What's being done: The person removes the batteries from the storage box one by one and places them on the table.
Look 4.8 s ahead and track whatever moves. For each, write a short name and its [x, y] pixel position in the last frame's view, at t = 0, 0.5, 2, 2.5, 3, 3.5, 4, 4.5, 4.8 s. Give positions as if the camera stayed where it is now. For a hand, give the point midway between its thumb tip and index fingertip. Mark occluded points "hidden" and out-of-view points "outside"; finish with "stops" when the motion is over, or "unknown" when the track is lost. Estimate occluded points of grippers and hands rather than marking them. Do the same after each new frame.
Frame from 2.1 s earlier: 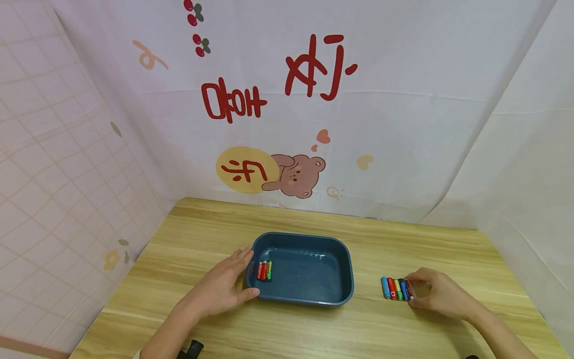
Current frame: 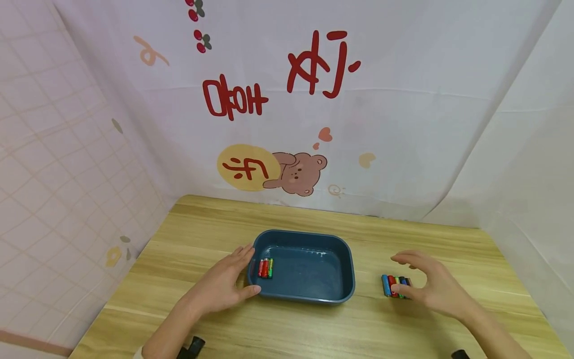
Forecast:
right hand: [393, 276] [365, 275] [305, 267] [288, 264] [276, 265] [271, 269] [269, 271] [271, 269] [275, 268]

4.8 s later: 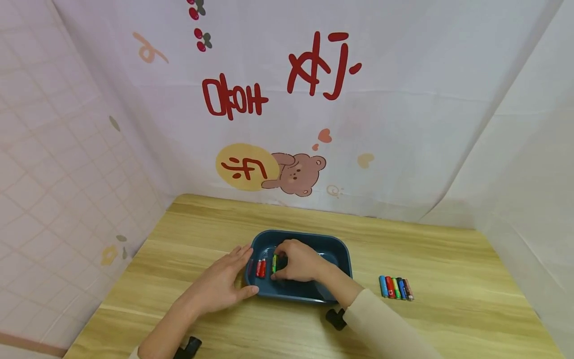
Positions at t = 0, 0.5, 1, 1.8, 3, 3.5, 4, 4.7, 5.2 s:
green battery: [274, 264] [283, 262] [290, 263] [308, 261] [353, 257] [377, 259] [398, 265] [415, 280] [417, 287]
right hand: [273, 269] [281, 268] [288, 268] [306, 265] [350, 261] [374, 262] [396, 268] [414, 283] [416, 291]

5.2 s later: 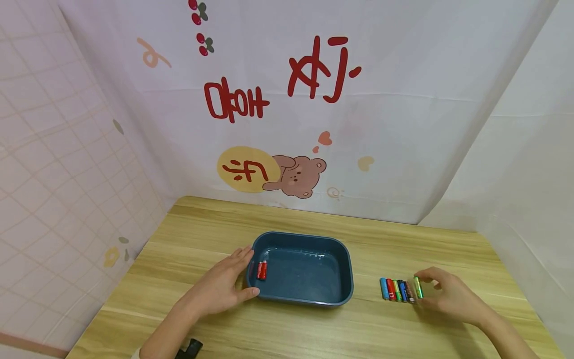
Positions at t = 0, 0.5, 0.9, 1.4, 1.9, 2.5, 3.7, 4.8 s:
right hand: [417, 291] [415, 295] [413, 297] [412, 297] [414, 295] [411, 284] [372, 273] [319, 273]

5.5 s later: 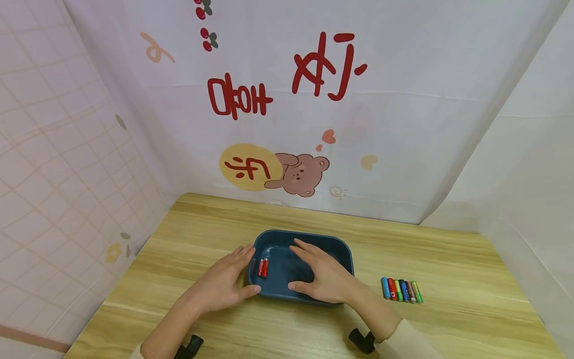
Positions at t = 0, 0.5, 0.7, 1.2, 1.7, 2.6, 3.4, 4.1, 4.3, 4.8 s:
red battery: [265, 268] [265, 268] [265, 268] [265, 268] [265, 267] [269, 266] [290, 264] [302, 263] [307, 264] [326, 262]
right hand: [289, 267] [273, 265] [269, 265] [266, 268] [262, 270] [267, 271] [289, 269] [301, 268] [305, 267] [324, 266]

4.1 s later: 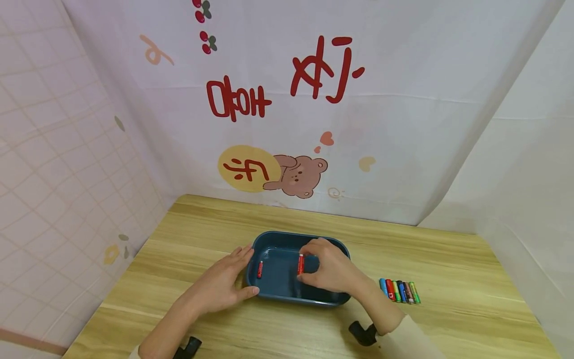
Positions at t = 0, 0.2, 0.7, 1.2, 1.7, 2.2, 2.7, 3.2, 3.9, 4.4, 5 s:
red battery: [300, 264] [305, 265] [324, 263] [342, 264] [365, 265] [384, 269] [403, 278] [417, 285] [422, 292] stops
right hand: [299, 269] [303, 268] [322, 267] [340, 269] [363, 269] [382, 273] [402, 281] [417, 287] [420, 297] stops

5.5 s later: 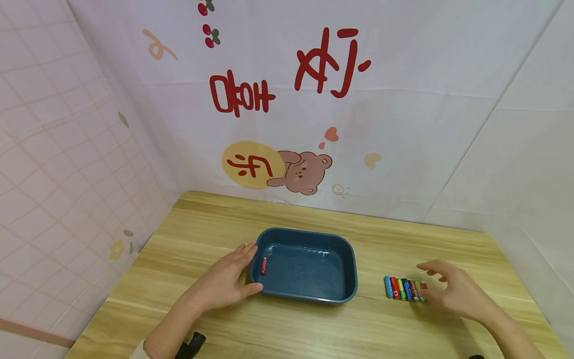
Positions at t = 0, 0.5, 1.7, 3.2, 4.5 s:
right hand: [419, 281] [405, 272] [356, 263] [300, 262] [263, 267]

